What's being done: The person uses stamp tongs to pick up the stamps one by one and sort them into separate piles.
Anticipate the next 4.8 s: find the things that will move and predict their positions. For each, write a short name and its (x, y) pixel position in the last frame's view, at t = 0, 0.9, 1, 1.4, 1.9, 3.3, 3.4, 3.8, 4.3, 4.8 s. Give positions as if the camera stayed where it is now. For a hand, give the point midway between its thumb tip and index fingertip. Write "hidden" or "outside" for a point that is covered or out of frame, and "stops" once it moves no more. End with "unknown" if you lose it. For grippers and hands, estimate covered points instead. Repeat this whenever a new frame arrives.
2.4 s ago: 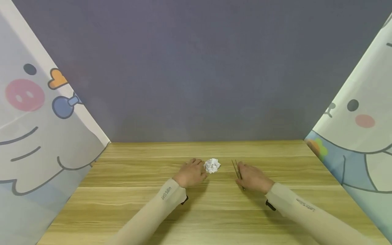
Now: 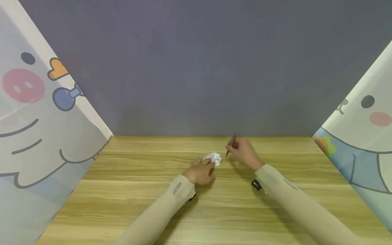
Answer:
metal stamp tongs: (231, 145) (225, 144) (225, 145) (229, 138) (246, 138) (253, 141) (254, 141) (241, 144) (229, 146) (226, 146)
small white postage stamp: hidden (218, 158) (218, 158) (219, 151) (231, 148) (245, 157) stops
right hand: (228, 149) (222, 145) (221, 146) (226, 140) (242, 140) (251, 145) (251, 143) (238, 146) (225, 148) (222, 148)

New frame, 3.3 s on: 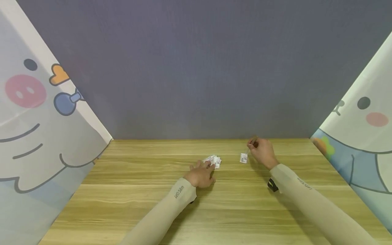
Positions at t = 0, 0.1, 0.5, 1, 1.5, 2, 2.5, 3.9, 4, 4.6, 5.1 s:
metal stamp tongs: (252, 143) (252, 143) (240, 146) (227, 147) (225, 148) (230, 141) (250, 140) (241, 145) (238, 146) (227, 151) (231, 148)
small white postage stamp: hidden hidden hidden hidden (218, 160) (221, 153) (236, 150) (241, 158) stops
right hand: (250, 146) (250, 145) (237, 148) (224, 150) (221, 150) (227, 143) (247, 141) (238, 147) (235, 149) (224, 155) (228, 151)

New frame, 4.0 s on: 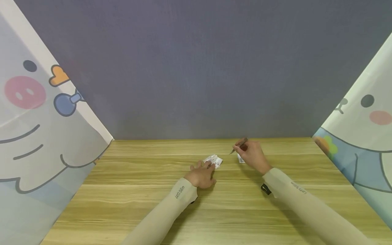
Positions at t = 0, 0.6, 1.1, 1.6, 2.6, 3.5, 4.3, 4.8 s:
metal stamp tongs: (239, 146) (227, 151) (232, 147) (241, 142) (249, 142) (228, 152) (233, 144) (212, 143)
small white postage stamp: hidden (217, 162) (221, 159) (228, 153) (241, 158) stops
small white postage stamp: hidden hidden hidden hidden hidden hidden (218, 154) (200, 154)
left hand: (216, 176) (216, 176) (215, 176) (215, 176) (216, 176) (216, 176) (208, 171) (181, 161)
right hand: (235, 149) (224, 155) (228, 150) (237, 145) (246, 144) (225, 156) (229, 146) (208, 146)

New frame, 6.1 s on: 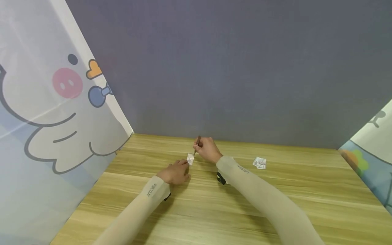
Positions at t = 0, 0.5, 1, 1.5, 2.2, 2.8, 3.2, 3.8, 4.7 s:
metal stamp tongs: (197, 146) (216, 142) (242, 148) (242, 150) (241, 151) (240, 153) (241, 148) (238, 141) (202, 143)
small white postage stamp: hidden hidden hidden hidden hidden (228, 163) (227, 161) (221, 151) (192, 155)
right hand: (193, 148) (213, 145) (240, 151) (239, 153) (239, 153) (238, 155) (238, 151) (234, 143) (199, 145)

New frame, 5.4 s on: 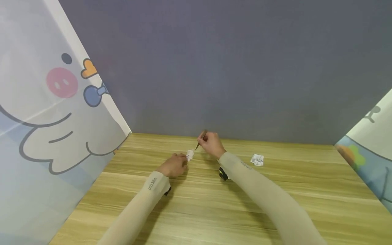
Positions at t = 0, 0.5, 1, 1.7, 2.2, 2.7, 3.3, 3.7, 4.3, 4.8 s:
metal stamp tongs: (201, 140) (221, 140) (238, 144) (237, 145) (245, 137) (260, 138) (271, 146) (265, 143) (257, 140) (246, 149)
small white postage stamp: hidden (229, 158) (229, 158) (229, 159) (232, 151) (248, 153) (260, 160) stops
right hand: (198, 141) (219, 141) (235, 146) (235, 148) (242, 139) (258, 140) (270, 147) (264, 144) (253, 144) (243, 153)

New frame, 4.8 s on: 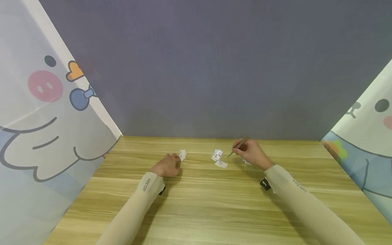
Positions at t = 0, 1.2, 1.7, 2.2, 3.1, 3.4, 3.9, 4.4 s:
metal stamp tongs: (237, 148) (230, 142) (229, 143) (229, 143) (229, 134) (234, 134) (256, 140) (262, 145)
small white postage stamp: (217, 154) (217, 154) (217, 154) (217, 154) (213, 146) (219, 146) (241, 152) (248, 157)
right hand: (234, 152) (227, 145) (228, 145) (227, 145) (224, 136) (230, 137) (253, 142) (261, 148)

